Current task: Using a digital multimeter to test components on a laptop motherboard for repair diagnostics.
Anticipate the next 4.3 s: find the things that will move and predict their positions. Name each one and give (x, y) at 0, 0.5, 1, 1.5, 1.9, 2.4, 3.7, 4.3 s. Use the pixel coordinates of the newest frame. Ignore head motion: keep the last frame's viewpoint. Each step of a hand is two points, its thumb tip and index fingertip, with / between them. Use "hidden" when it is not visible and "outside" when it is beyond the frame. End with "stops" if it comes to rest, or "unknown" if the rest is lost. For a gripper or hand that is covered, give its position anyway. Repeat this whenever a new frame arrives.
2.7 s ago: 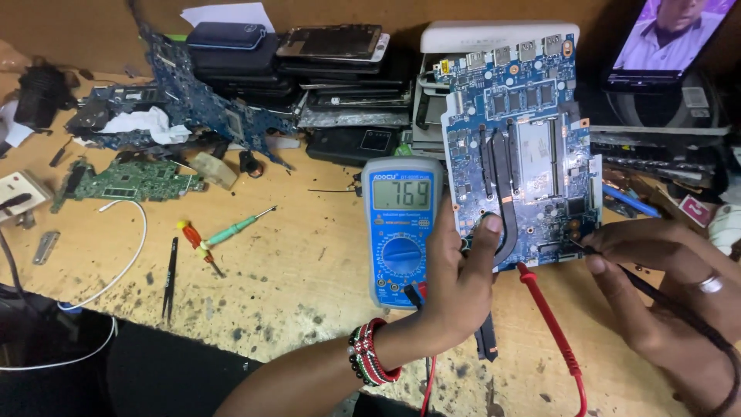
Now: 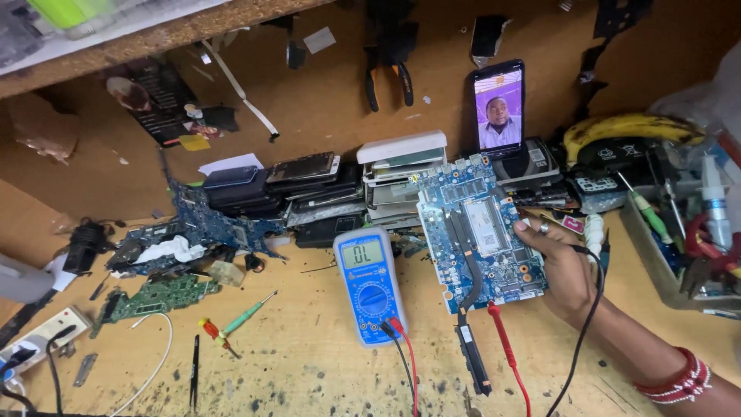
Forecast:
blue laptop motherboard: (480, 235) (482, 230) (470, 236) (482, 227) (471, 246) (473, 252) (486, 273) (487, 271)
black multimeter probe: (556, 240) (559, 237) (550, 241) (566, 238) (549, 245) (529, 237) (543, 223) (533, 236)
red multimeter probe: (501, 334) (499, 329) (490, 335) (503, 334) (509, 347) (493, 360) (506, 371) (515, 376)
right hand: (518, 223)/(507, 220) (520, 219)/(509, 212) (510, 224)/(501, 227) (524, 217)/(532, 234) (511, 233)/(502, 239) (508, 219)/(505, 210) (511, 209)/(516, 205) (508, 220)/(513, 223)

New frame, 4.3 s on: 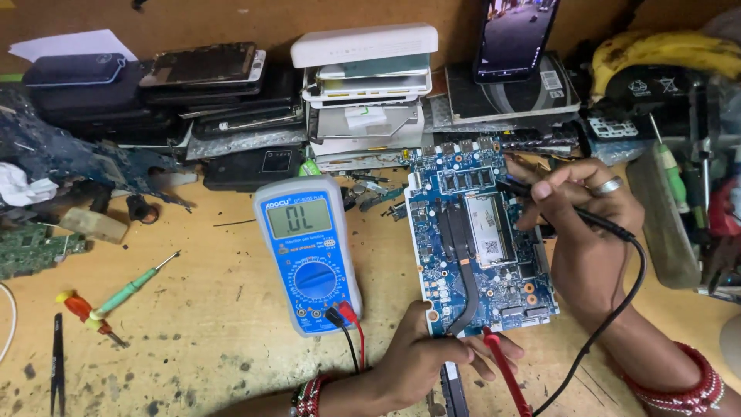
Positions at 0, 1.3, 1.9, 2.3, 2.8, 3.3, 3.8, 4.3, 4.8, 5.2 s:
black multimeter probe: (570, 210) (574, 187) (550, 209) (542, 213) stops
left hand: (470, 356)/(483, 335) (471, 352)/(495, 323) (471, 360)/(490, 352) (468, 365)/(488, 365) (470, 364)/(494, 361) (470, 363)/(493, 349) (468, 368)/(484, 361) (471, 368)/(489, 356) (466, 372)/(487, 371) (468, 373)/(486, 371)
right hand: (537, 182)/(541, 187) (557, 177)/(555, 168) (516, 197)/(519, 194) (508, 198)/(510, 196) (514, 198)/(516, 195) (512, 200)/(515, 193) (509, 200)/(511, 196) (510, 197)/(514, 196) (506, 201)/(514, 198) (508, 201)/(511, 192)

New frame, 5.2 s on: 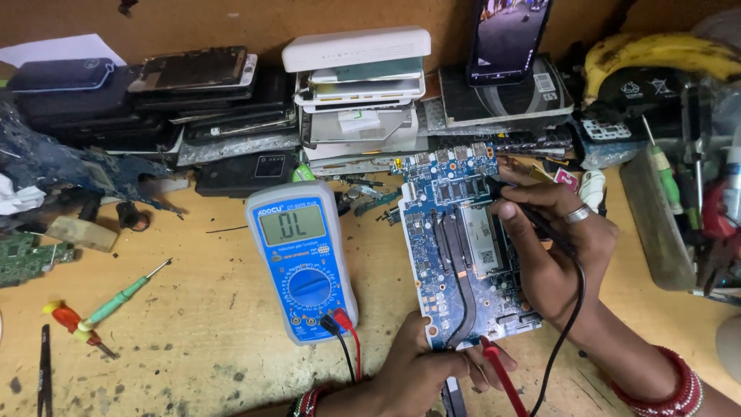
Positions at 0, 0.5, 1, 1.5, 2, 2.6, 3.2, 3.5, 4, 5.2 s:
black multimeter probe: (536, 219) (537, 218) (542, 222) (533, 222) (519, 241) (514, 244) (513, 244) (515, 246) (538, 241) (568, 229)
left hand: (464, 379)/(483, 377) (464, 378)/(487, 377) (465, 378)/(479, 377) (466, 381)/(494, 363) (471, 380)/(497, 383) (479, 378)/(494, 374) (479, 379)/(497, 371) (477, 378)/(497, 369) (468, 376)/(498, 342) (475, 361)/(483, 352)
right hand: (504, 204)/(506, 195) (504, 203)/(506, 197) (513, 203)/(511, 206) (501, 205)/(505, 204) (502, 219)/(494, 218) (496, 220)/(492, 221) (499, 219)/(492, 219) (499, 220)/(494, 222) (511, 214)/(514, 205) (535, 201)/(540, 208)

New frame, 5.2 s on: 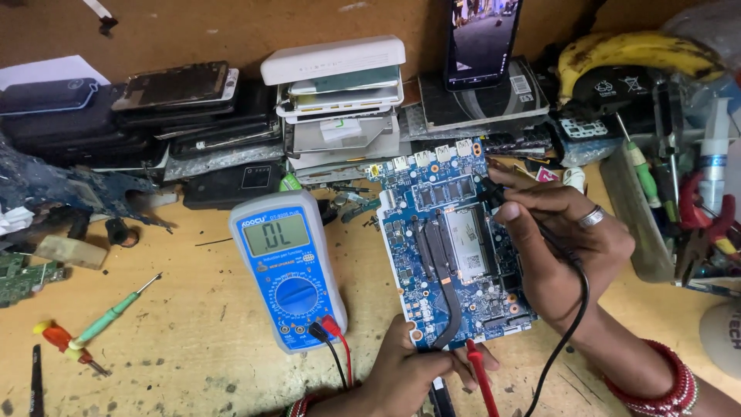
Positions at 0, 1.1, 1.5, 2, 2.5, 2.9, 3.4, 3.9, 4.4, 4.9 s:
left hand: (462, 359)/(470, 349) (459, 363)/(468, 372) (462, 361)/(473, 353) (460, 363)/(462, 364) (462, 366)/(471, 368) (461, 366)/(468, 369) (462, 365)/(472, 368) (462, 367)/(467, 371) (460, 365)/(462, 368) (460, 366)/(469, 369)

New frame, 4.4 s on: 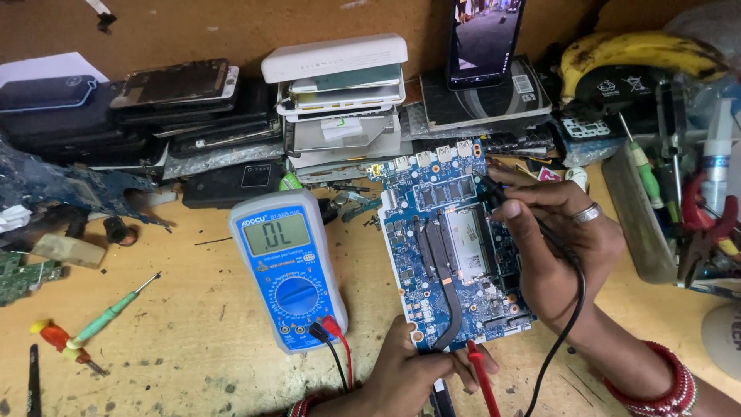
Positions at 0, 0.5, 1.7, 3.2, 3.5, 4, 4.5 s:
left hand: (461, 364)/(462, 367) (460, 366)/(469, 368) (457, 366)/(458, 363) (461, 366)/(466, 377) (462, 366)/(481, 359) (459, 366)/(471, 335) (469, 379)/(477, 357)

